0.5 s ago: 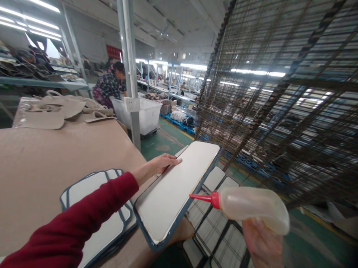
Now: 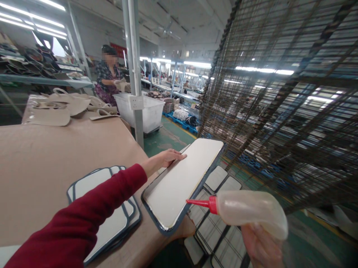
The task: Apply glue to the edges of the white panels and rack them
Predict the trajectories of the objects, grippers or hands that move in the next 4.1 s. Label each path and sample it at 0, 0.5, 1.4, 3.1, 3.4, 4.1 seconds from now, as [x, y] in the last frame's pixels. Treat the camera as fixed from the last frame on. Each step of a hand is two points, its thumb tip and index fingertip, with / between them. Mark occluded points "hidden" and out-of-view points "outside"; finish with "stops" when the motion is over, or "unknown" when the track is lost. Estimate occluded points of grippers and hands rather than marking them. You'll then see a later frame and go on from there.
translucent glue bottle with red nozzle: [248, 209] [250, 203] [254, 192] [230, 186] [233, 166] [208, 195]
white panel with dark blue border: [183, 182] [182, 172] [183, 177] [182, 184] [184, 184] [179, 179]
left hand: [190, 158]/[186, 160] [188, 152]/[183, 153] [190, 154]/[185, 155] [185, 162]/[192, 158] [186, 163]/[194, 159] [180, 162]/[187, 158]

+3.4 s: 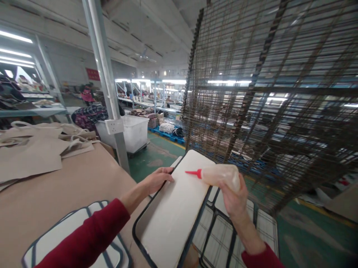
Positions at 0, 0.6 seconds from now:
translucent glue bottle with red nozzle: [219, 176] [202, 214]
white panel with dark blue border: [175, 208] [169, 203]
right hand: [217, 186]/[226, 175] [206, 212]/[215, 196]

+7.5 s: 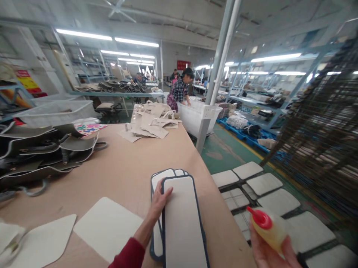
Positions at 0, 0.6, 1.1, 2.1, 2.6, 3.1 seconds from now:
translucent glue bottle with red nozzle: [268, 229] outside hidden hidden hidden hidden
white panel with dark blue border: [183, 222] [218, 235] outside outside outside outside
left hand: [171, 188]/[166, 181] [242, 217]/[238, 219] outside unknown
right hand: [280, 231]/[262, 220] outside unknown

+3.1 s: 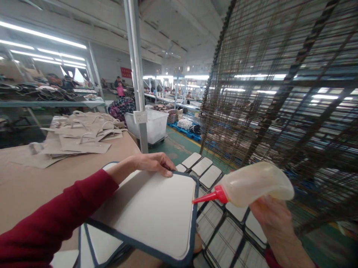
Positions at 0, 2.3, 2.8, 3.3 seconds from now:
translucent glue bottle with red nozzle: [255, 185] [244, 183] [231, 174] [221, 172]
left hand: [175, 178]/[181, 183] [162, 162]/[163, 164] [158, 163]/[156, 164] [154, 161]/[151, 164]
right hand: [260, 189]/[263, 172] [243, 186]/[251, 180] [232, 176]/[237, 169] [222, 174]/[226, 169]

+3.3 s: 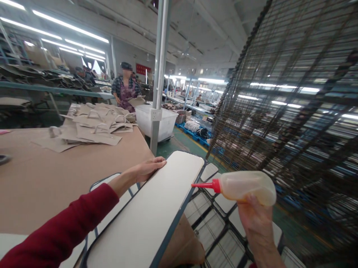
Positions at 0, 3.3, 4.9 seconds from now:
translucent glue bottle with red nozzle: [245, 187] [244, 207] [234, 213]
white panel with dark blue border: [151, 211] [162, 176] [175, 166]
left hand: [170, 163]/[165, 165] [159, 148]/[162, 147] [156, 151]/[158, 150]
right hand: [248, 190]/[250, 184] [241, 213]/[243, 210] [231, 216]/[243, 210]

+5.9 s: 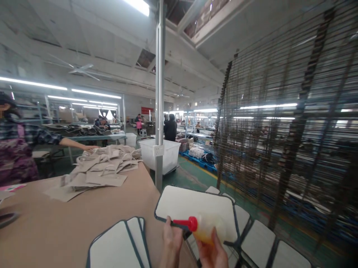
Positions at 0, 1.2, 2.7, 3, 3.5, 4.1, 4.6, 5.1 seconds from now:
translucent glue bottle with red nozzle: [210, 227] [288, 252] [285, 238] [284, 235] [288, 233] [289, 236] [281, 232] [271, 232]
white panel with dark blue border: [196, 212] [169, 237] [158, 238] [157, 238] [160, 237] [170, 242] [172, 245] [175, 243]
left hand: [173, 213]/[175, 203] [178, 208]/[182, 206] [167, 210]/[172, 213] [165, 208]/[170, 211] [165, 207]/[172, 204] [171, 213]/[177, 210] [174, 213]/[178, 209] [175, 211]/[179, 207]
right hand: [214, 227]/[208, 222] [300, 260]/[286, 243] [293, 245]/[287, 227] [290, 242]/[284, 218] [295, 240]/[296, 219] [291, 238]/[293, 224] [283, 236]/[287, 226] [272, 234]/[277, 215]

